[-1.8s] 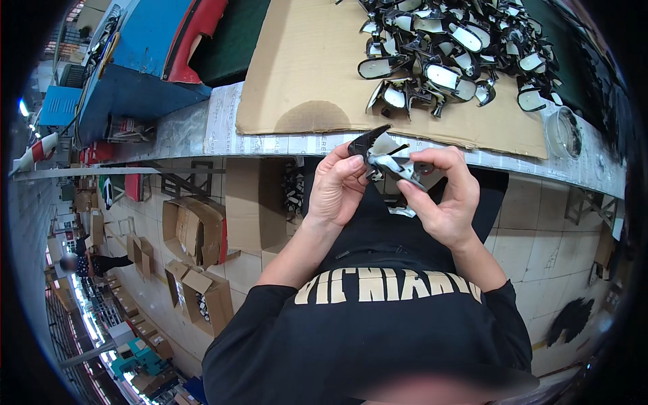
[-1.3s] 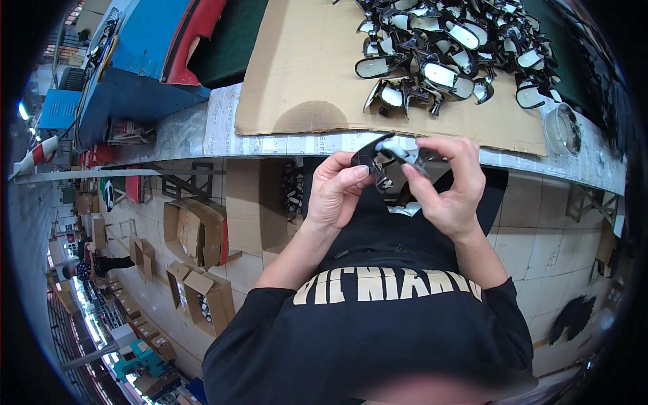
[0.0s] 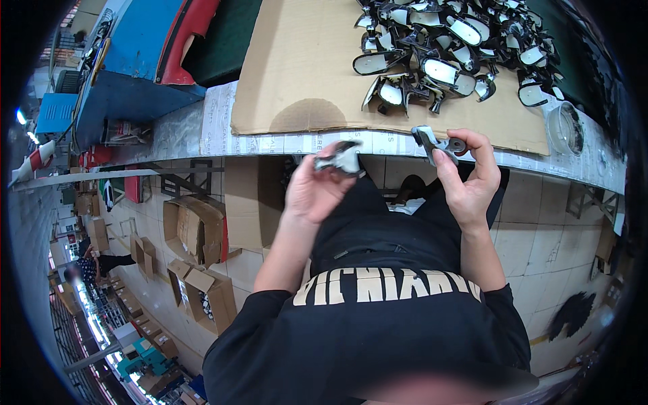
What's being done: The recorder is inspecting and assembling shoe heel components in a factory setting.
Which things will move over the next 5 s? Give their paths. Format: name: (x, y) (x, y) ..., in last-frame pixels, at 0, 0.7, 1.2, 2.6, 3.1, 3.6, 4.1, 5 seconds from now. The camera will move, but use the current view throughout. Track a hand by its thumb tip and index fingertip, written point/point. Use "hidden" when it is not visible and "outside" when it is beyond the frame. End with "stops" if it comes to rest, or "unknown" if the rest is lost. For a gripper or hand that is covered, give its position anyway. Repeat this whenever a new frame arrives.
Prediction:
grey metal hand tool with pale pad: (437, 144) (442, 150) (441, 148) (384, 169) (399, 162) (397, 167) (422, 141) (435, 150)
black and white shoe heel: (373, 63) (371, 63) (356, 74) (369, 153) (369, 154) (375, 161) (376, 159) hidden
left hand: (316, 154)/(333, 143) (364, 62)/(358, 52) (335, 105)/(336, 93) (371, 168)/(362, 130) (377, 175)/(363, 131) (382, 182)/(374, 140) (376, 182)/(370, 139) (360, 95)/(360, 107)
right hand: (437, 155)/(450, 136) (442, 160)/(455, 142) (441, 155)/(452, 139) (393, 182)/(401, 157) (404, 174)/(415, 153) (406, 176)/(413, 155) (422, 153)/(435, 136) (433, 161)/(446, 144)

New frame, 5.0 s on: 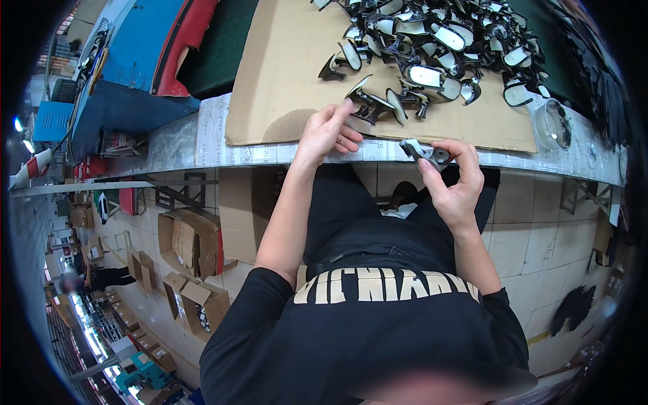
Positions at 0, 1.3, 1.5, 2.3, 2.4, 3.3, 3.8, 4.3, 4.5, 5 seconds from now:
grey metal hand tool with pale pad: (424, 153) (391, 168) (383, 176) (414, 153) (398, 168) (423, 147) (427, 143) (422, 151) (430, 158) (394, 151)
black and white shoe heel: (357, 122) (370, 159) (366, 160) (367, 164) (365, 166) (362, 155) (301, 186) hidden hidden hidden
black and white shoe heel: (330, 70) (330, 70) (330, 70) (330, 70) (330, 70) (330, 70) (330, 70) (330, 70) (332, 69) (361, 150)
left hand: (351, 104)/(352, 115) (375, 177)/(363, 147) (369, 174)/(362, 148) (371, 183)/(363, 153) (372, 185)/(365, 154) (362, 176)/(361, 151) (291, 203)/(294, 172) (327, 87)/(314, 69) (330, 81)/(324, 70) (351, 160)/(358, 147)
right hand: (423, 163)/(435, 147) (395, 177)/(404, 158) (393, 190)/(400, 167) (414, 167)/(425, 148) (402, 178)/(411, 157) (422, 158)/(434, 139) (428, 151)/(439, 134) (423, 161)/(434, 144) (429, 167)/(440, 151) (397, 162)/(407, 139)

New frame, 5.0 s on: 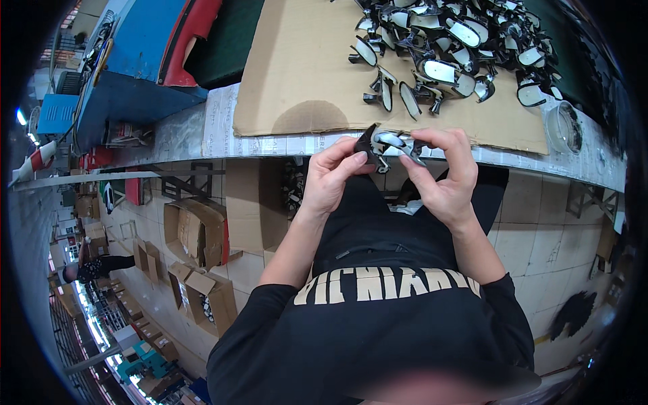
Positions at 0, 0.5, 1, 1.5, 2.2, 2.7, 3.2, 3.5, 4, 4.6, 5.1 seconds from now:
grey metal hand tool with pale pad: (405, 148) (401, 180) (414, 154) (405, 165) (435, 140) (435, 147) (424, 144) (428, 149) (418, 151) (396, 173) (400, 167)
black and white shoe heel: (373, 146) (374, 151) (377, 151) (381, 160) (298, 185) hidden hidden hidden hidden hidden hidden
black and white shoe heel: (383, 96) (383, 96) (383, 96) (383, 96) (383, 96) (379, 97) (341, 107) (349, 109) (363, 136) (381, 154) (381, 163)
black and white shoe heel: (385, 78) (385, 78) (385, 78) (385, 78) (385, 78) (385, 78) (350, 92) (363, 100) stops
left hand: (360, 155)/(367, 141) (359, 157)/(368, 143) (360, 164)/(367, 147) (366, 170)/(373, 154) (286, 191)/(287, 178) (365, 105)/(359, 93) (332, 112)/(332, 101) (342, 118)/(338, 106) (368, 154)/(353, 112) (379, 167)/(374, 125) (386, 182)/(378, 130)
right hand: (409, 159)/(419, 135) (411, 192)/(417, 166) (419, 166)/(432, 145) (411, 175)/(418, 153) (435, 148)/(446, 131) (436, 157)/(448, 140) (426, 156)/(438, 138) (428, 159)/(441, 143) (419, 165)/(431, 143) (405, 187)/(412, 164) (406, 181)/(415, 160)

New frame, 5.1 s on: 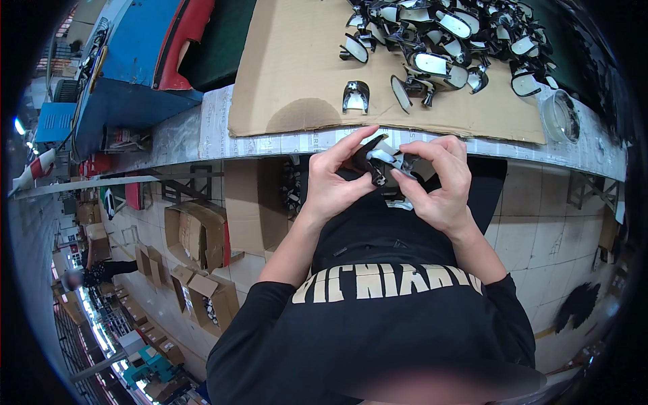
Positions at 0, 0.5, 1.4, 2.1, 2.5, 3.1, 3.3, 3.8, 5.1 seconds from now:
grey metal hand tool with pale pad: (393, 160) (399, 163) (421, 133) (423, 141) (402, 148) (392, 168) (400, 162) (389, 165) (398, 163)
black and white shoe heel: (355, 96) (355, 96) (355, 96) (347, 105) (373, 140) (372, 145) (375, 148) (372, 154) (370, 157)
left hand: (381, 176)/(370, 125) (376, 174)/(362, 118) (293, 180)/(289, 155) (340, 110)/(335, 97) (376, 159)/(361, 119) (371, 162)/(363, 121) (372, 165)/(367, 126) (377, 173)/(368, 133) (371, 179)/(367, 135)
right hand: (399, 174)/(407, 152) (405, 174)/(415, 153) (424, 143)/(434, 125) (424, 154)/(435, 136) (405, 162)/(415, 139) (399, 181)/(406, 158) (404, 175)/(411, 151) (397, 178)/(402, 156) (403, 173)/(410, 153)

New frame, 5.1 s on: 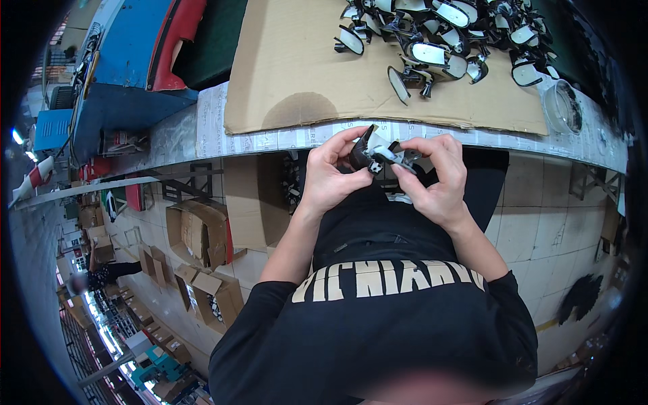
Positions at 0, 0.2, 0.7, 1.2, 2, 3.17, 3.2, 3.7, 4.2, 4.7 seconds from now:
grey metal hand tool with pale pad: (397, 157) (411, 139) (431, 126) (431, 139) (415, 137) (392, 150) (392, 148) (398, 157) (426, 128) (433, 128)
black and white shoe heel: (368, 152) (367, 148) (283, 188) hidden hidden hidden hidden hidden hidden hidden
black and white shoe heel: (349, 40) (349, 40) (349, 40) (349, 40) (336, 93) (370, 149) (370, 150) (367, 148) (331, 154) hidden
left hand: (370, 174)/(364, 129) (369, 173)/(362, 128) (274, 202)/(279, 169) (339, 60)/(330, 44) (336, 111)/(332, 97) (374, 167)/(367, 122) (373, 168)/(368, 124) (372, 169)/(364, 125) (328, 177)/(324, 139) (335, 130)/(327, 105)
right hand: (403, 167)/(409, 146) (414, 153)/(422, 133) (432, 136)/(443, 116) (434, 148)/(445, 130) (417, 148)/(426, 128) (399, 163)/(405, 140) (400, 161)/(406, 138) (402, 165)/(411, 145) (428, 140)/(439, 122) (435, 136)/(444, 119)

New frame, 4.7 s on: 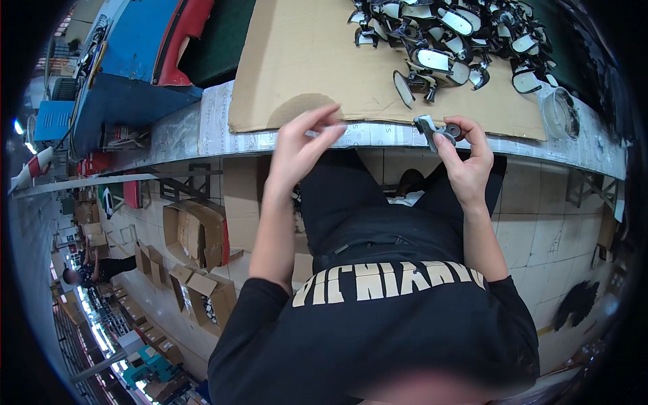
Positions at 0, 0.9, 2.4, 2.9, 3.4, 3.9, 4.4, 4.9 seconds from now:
grey metal hand tool with pale pad: (435, 131) (408, 132) (420, 133) (407, 148) (439, 126) (432, 93) (425, 144) (411, 148)
black and white shoe heel: (403, 88) (373, 130) (377, 151) (373, 146) (302, 166) hidden hidden hidden
black and white shoe heel: (430, 90) (430, 90) (430, 90) (430, 90) (430, 90) (425, 93) (390, 142) (383, 145)
left hand: (340, 130)/(333, 106) (377, 150)/(363, 113) (383, 171)/(373, 131) (377, 169)/(369, 128) (300, 185)/(298, 150) (330, 172)/(327, 141) (385, 163)/(385, 131) (370, 162)/(375, 142)
right hand: (438, 138)/(447, 123) (408, 143)/(418, 123) (422, 146)/(433, 129) (409, 160)/(418, 141) (439, 135)/(451, 118) (438, 97)/(440, 85) (437, 142)/(432, 125) (415, 161)/(424, 138)

